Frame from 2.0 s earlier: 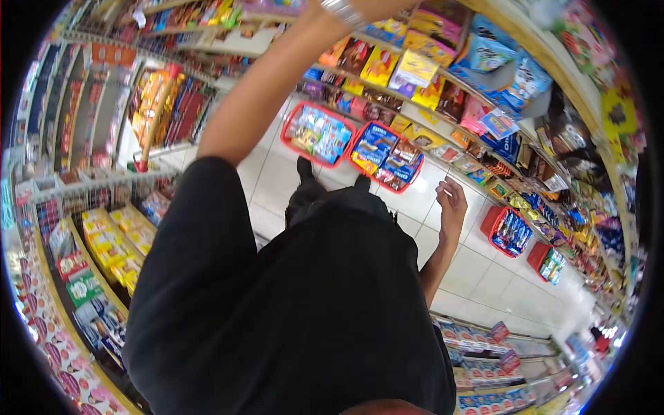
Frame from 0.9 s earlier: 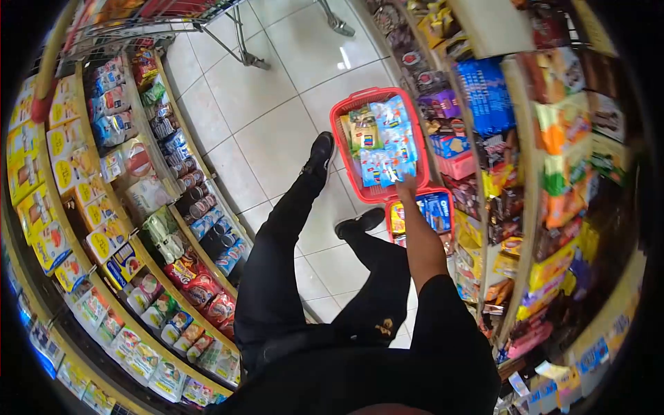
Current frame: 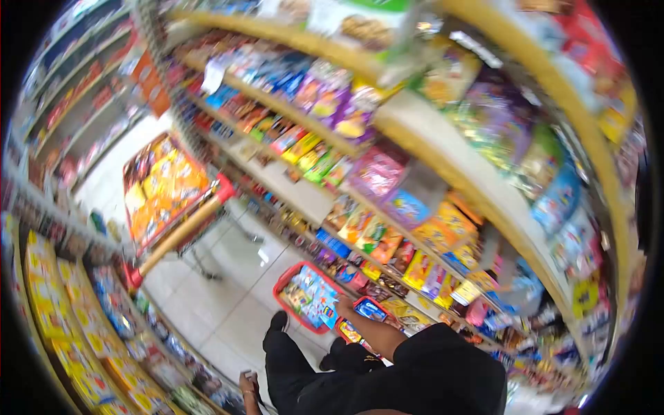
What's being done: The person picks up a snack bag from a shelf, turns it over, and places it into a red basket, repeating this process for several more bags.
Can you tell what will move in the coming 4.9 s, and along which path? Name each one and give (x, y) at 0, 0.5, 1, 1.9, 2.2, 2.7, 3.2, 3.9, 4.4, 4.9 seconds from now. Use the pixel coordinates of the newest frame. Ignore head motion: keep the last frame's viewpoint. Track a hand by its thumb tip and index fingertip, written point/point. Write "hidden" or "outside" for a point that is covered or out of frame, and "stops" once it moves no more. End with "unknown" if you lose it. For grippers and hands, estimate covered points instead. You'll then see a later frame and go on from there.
light blue snack bag: (326, 308) (330, 318) (375, 409) (358, 403) (359, 379) (380, 378) (373, 362) (380, 355) (386, 361) (430, 366)
left hand: (255, 374)/(248, 371) (324, 324)/(334, 309) (373, 399)/(378, 392) (379, 359)/(379, 361) (366, 339)/(368, 346) (372, 383)/(379, 370) (367, 365)/(375, 349) (364, 357)/(373, 343) (376, 361)/(381, 353) (439, 364)/(433, 357)
right hand: (331, 304)/(332, 298) (332, 325)/(337, 317) outside (409, 393)/(415, 383) (379, 376)/(378, 367) (400, 395)/(417, 379) (371, 379)/(380, 366) (375, 384)/(384, 371) (382, 388)/(386, 380) (428, 389)/(425, 385)

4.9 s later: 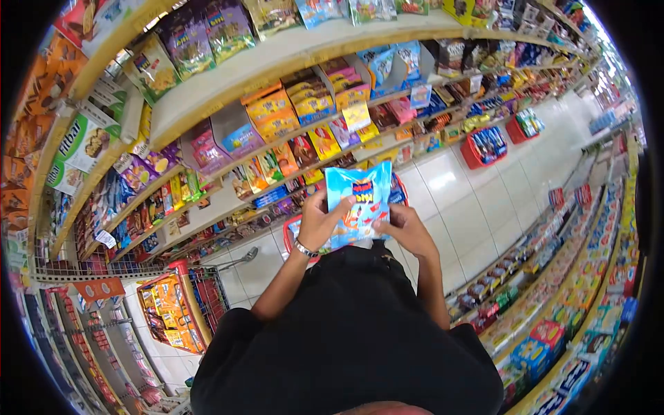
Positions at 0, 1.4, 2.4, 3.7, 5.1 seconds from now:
light blue snack bag: (358, 204) outside outside hidden hidden
left hand: (351, 199)/(350, 197) (317, 6)/outside (333, 21)/outside (312, 254)/(312, 252) (319, 230)/(314, 234)
right hand: (378, 220)/(377, 217) (436, 158)/(430, 154) (428, 179)/(423, 172) (368, 353)/(369, 352) (380, 330)/(379, 328)

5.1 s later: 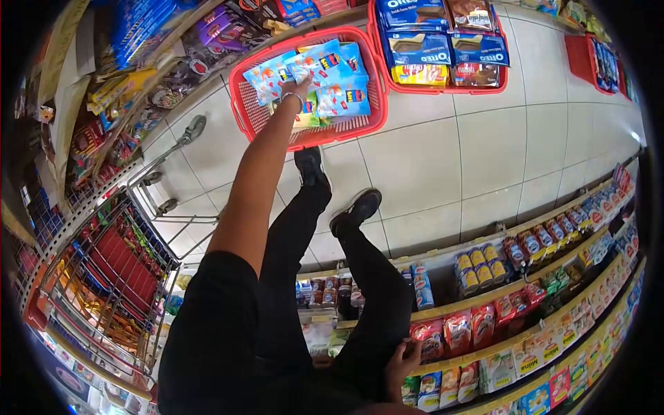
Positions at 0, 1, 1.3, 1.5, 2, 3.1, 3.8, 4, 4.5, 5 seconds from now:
light blue snack bag: (317, 65) (367, 406) outside hidden hidden hidden hidden hidden hidden hidden
left hand: (311, 79)/(302, 85) outside unknown
right hand: (404, 346)/(403, 342) outside unknown

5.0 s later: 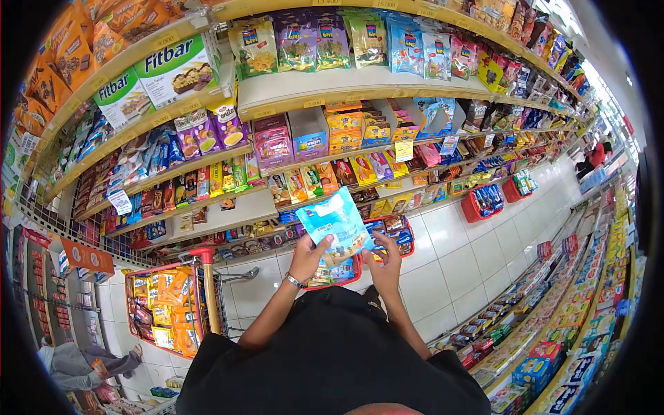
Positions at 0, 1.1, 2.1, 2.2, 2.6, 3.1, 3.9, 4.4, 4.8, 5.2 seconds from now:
light blue snack bag: (335, 226) (390, 111) (414, 53) (411, 53) stops
red shopping cart with snacks: (171, 309) (171, 309) (171, 309) (171, 309) (171, 309) (171, 309) (184, 310) (174, 329) (158, 334) (165, 332)
left hand: (329, 236)/(330, 233) (393, 125)/(379, 112) (417, 71)/(423, 44) (414, 69)/(423, 46) (424, 70)/(425, 53) (354, 332)/(352, 341) (228, 292)/(208, 290) (209, 305)/(202, 305) (180, 329)/(168, 324) (190, 317)/(177, 317)
right hand: (365, 252)/(374, 236) (403, 224)/(395, 221) (438, 248)/(435, 251) (443, 224)/(440, 227) (446, 256)/(442, 259) (459, 257)/(455, 258) (384, 253)/(382, 251) (352, 286)/(352, 284) (343, 270)/(350, 271) (344, 276)/(345, 273)

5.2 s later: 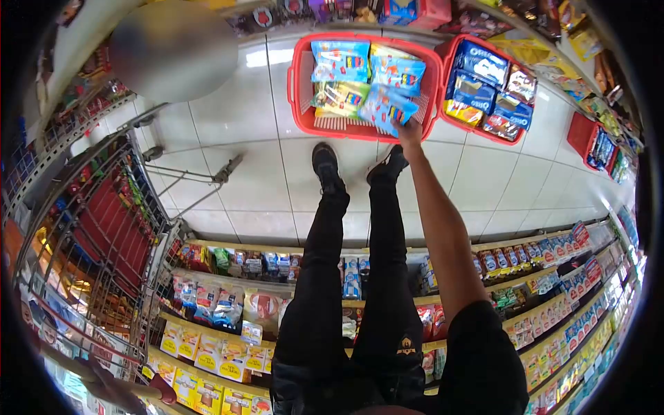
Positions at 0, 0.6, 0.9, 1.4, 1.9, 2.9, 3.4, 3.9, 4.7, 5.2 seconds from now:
light blue snack bag: (388, 109) (417, 229) outside hidden hidden hidden hidden hidden hidden hidden
red shopping cart with snacks: (93, 259) (78, 274) (74, 251) stops
right hand: (392, 122)/(397, 115) (421, 222)/(429, 219) outside unknown

